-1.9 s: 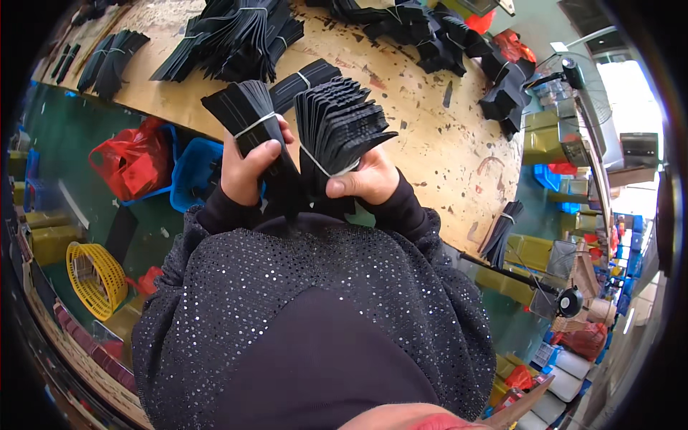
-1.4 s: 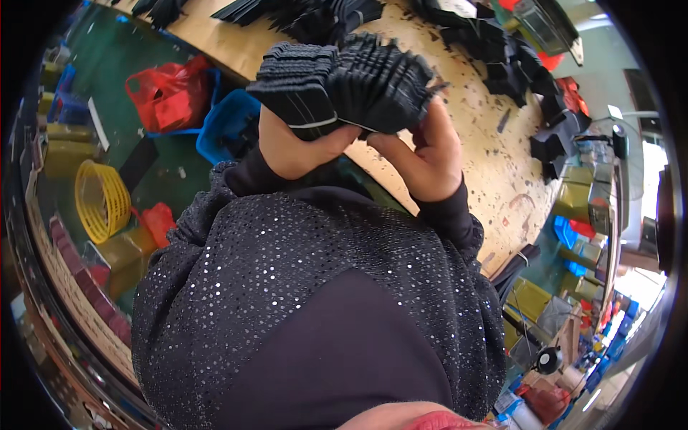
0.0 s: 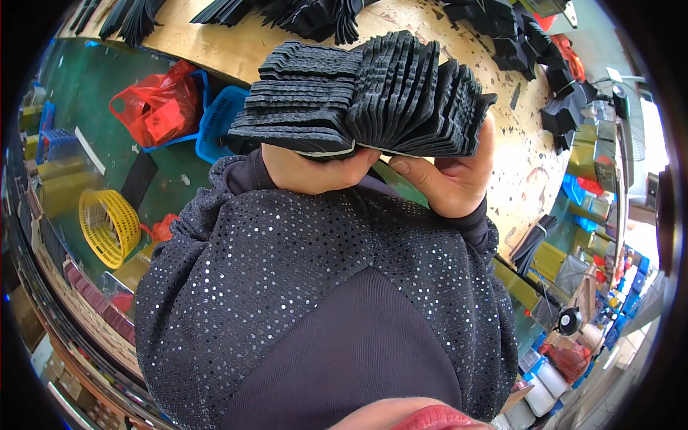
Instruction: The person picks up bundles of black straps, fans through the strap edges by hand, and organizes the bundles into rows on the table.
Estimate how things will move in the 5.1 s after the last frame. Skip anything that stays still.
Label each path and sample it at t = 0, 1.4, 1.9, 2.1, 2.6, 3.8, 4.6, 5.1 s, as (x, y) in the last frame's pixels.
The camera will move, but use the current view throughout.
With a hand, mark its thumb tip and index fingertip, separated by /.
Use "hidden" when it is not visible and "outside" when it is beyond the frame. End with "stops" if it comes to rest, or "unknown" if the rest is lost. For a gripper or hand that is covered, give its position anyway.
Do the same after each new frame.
banded black strap bundle with white markings: (298, 102) (316, 115) (296, 116) (286, 113) (276, 113) (278, 113) (274, 122) (291, 124)
thick banded black strap bundle: (417, 99) (401, 120) (379, 118) (374, 119) (363, 117) (359, 109) (361, 118) (349, 103)
left hand: (373, 152)/(380, 118) (368, 161)/(372, 123) (341, 159)/(345, 115) (336, 159)/(338, 110) (321, 157)/(321, 108) (319, 153)/(322, 105) (321, 151)/(320, 115) (317, 126)/(334, 98)
right hand: (390, 169)/(440, 88) (379, 188)/(436, 108) (363, 190)/(418, 117) (358, 193)/(404, 114) (342, 189)/(389, 109) (339, 186)/(385, 99) (340, 182)/(391, 115) (336, 160)/(392, 106)

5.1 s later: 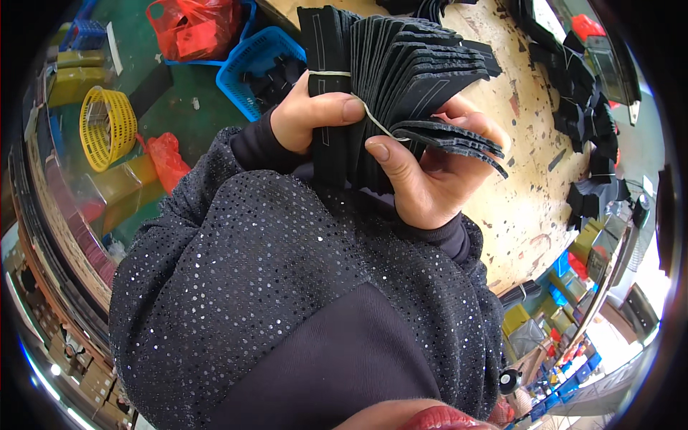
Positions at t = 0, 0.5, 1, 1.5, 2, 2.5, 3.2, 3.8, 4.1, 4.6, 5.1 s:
banded black strap bundle with white markings: (329, 86) (331, 86) (332, 84) (319, 84) (172, 149) (59, 198) hidden hidden hidden hidden hidden
thick banded black strap bundle: (411, 91) (403, 84) (401, 80) (393, 70) (202, 111) (64, 164) (86, 39) hidden hidden hidden hidden
left hand: (359, 101)/(390, 78) (354, 94)/(391, 80) (354, 88)/(380, 87) (363, 102)/(373, 67) (212, 180)/(167, 119) (70, 212)/(58, 179) unknown
right hand: (366, 150)/(458, 119) (361, 136)/(445, 98) (357, 129)/(443, 80) (379, 119)/(431, 76) (204, 193)/(216, 87) (78, 196)/(68, 154) (83, 38)/(87, 35) unknown

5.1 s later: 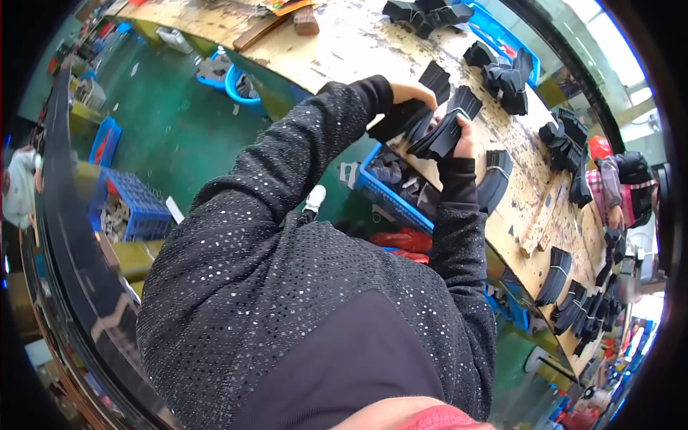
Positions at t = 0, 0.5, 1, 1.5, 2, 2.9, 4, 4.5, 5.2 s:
banded black strap bundle with white markings: (409, 105) (349, 58) (323, 33) (350, 65) (380, 74) (440, 138) (454, 166) (456, 176) (458, 177)
thick banded black strap bundle: (447, 125) (379, 74) (503, 186) (444, 110) (508, 192) (484, 201) stops
slim banded black strap bundle: (493, 181) (493, 181) (483, 176) (416, 117) (435, 116) stops
left hand: (435, 106)/(435, 112) (359, 56)/(364, 60) (324, 33)/(345, 31) (351, 75)/(376, 65) (385, 80)/(403, 78) (405, 167)/(453, 158) (436, 182)/(461, 187) (432, 197)/(457, 197) (434, 199)/(460, 194)
right hand: (459, 117)/(441, 117) (388, 61)/(376, 63) (503, 177)/(494, 173) (434, 96)/(435, 103) (503, 177)/(523, 193) (408, 137)/(472, 133) (448, 165)/(483, 168) (455, 181)/(476, 177) (465, 186)/(479, 179)

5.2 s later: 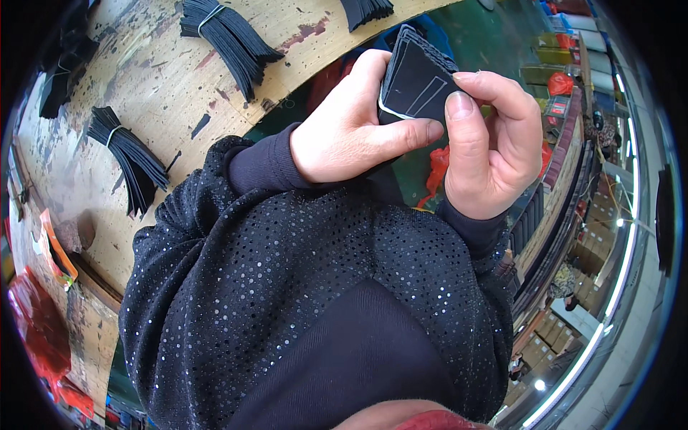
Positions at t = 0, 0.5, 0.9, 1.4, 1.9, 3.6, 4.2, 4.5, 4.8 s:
banded black strap bundle with white markings: (416, 81) (415, 84) (420, 93) (424, 101) (421, 103) (519, 143) (532, 53) (544, 20) outside
left hand: (438, 138)/(413, 73) (435, 145)/(413, 77) (438, 154)/(418, 90) (440, 160)/(422, 99) (440, 158)/(422, 104) (540, 159)/(536, 152) (547, 57)/(545, 55) (538, 38)/(528, 29) (510, 23)/(503, 21)
right hand: (456, 98)/(467, 79) (457, 104)/(466, 82) (463, 116)/(469, 96) (465, 125)/(467, 104) (461, 120)/(458, 100) (516, 162)/(517, 155) (536, 74)/(536, 66) (548, 33)/(548, 31) outside

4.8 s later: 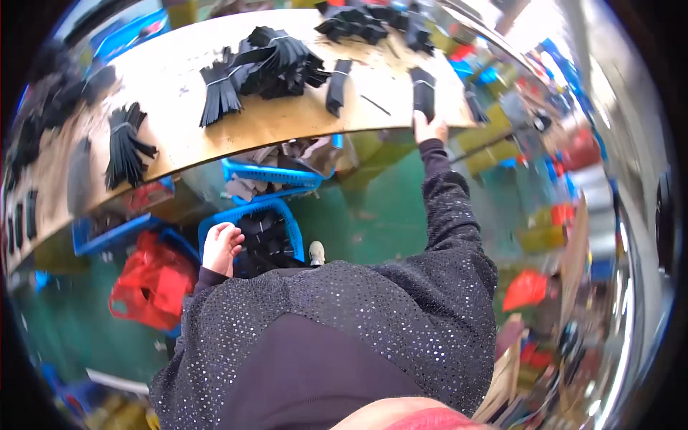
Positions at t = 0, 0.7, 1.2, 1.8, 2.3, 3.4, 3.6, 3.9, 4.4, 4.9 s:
banded black strap bundle with notched ends: (339, 85) (338, 86) (359, 93) (201, 280) (199, 325) (241, 280) (241, 278) (240, 275) (226, 275) (227, 278)
left hand: (233, 227)/(231, 223) (279, 221)/(267, 217) (247, 231)/(239, 219) (244, 291)/(212, 264) (246, 314)/(207, 295) (293, 285)/(245, 257) (296, 285)/(251, 254) (289, 280)/(241, 249) (265, 271)/(226, 256) (265, 270)/(228, 257)
right hand: (415, 114)/(433, 113) (325, 83)/(349, 63) (358, 97)/(364, 75) (252, 286)/(225, 243) (231, 332)/(170, 274) (265, 276)/(256, 276) (265, 268)/(254, 268) (261, 263)/(251, 263) (257, 257)/(246, 236) (261, 259)/(255, 230)

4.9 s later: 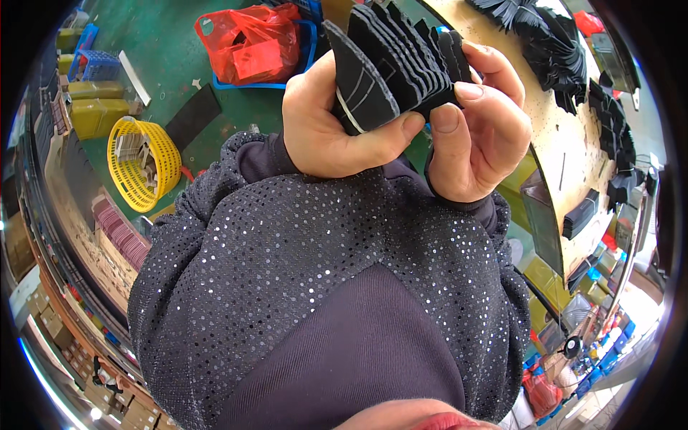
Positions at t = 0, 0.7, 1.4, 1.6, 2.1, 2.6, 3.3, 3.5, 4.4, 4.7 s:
banded black strap bundle with notched ends: (392, 68) (404, 82) (402, 81) (405, 83) (409, 89) (408, 88) (415, 51) (429, 49) (387, 66) (524, 48)
flared banded black strap bundle: (595, 65) (595, 65) (595, 65) (595, 65) (595, 65) (595, 65) (595, 65) (595, 65) (561, 67) (592, 114)
left hand: (410, 123)/(402, 65) (415, 134)/(395, 48) (409, 136)/(386, 47) (409, 136)/(387, 45) (412, 141)/(395, 51) (413, 146)/(401, 57) (386, 53)/(420, 20) (441, 57)/(464, 55) (391, 62)/(398, 64) (532, 38)/(532, 61)
right hand: (439, 111)/(481, 89) (443, 120)/(485, 93) (438, 112)/(466, 78) (437, 113)/(461, 76) (440, 116)/(467, 81) (432, 125)/(476, 76) (400, 139)/(422, 69) (439, 137)/(433, 71) (563, 60)/(559, 54) (585, 96)/(576, 93)

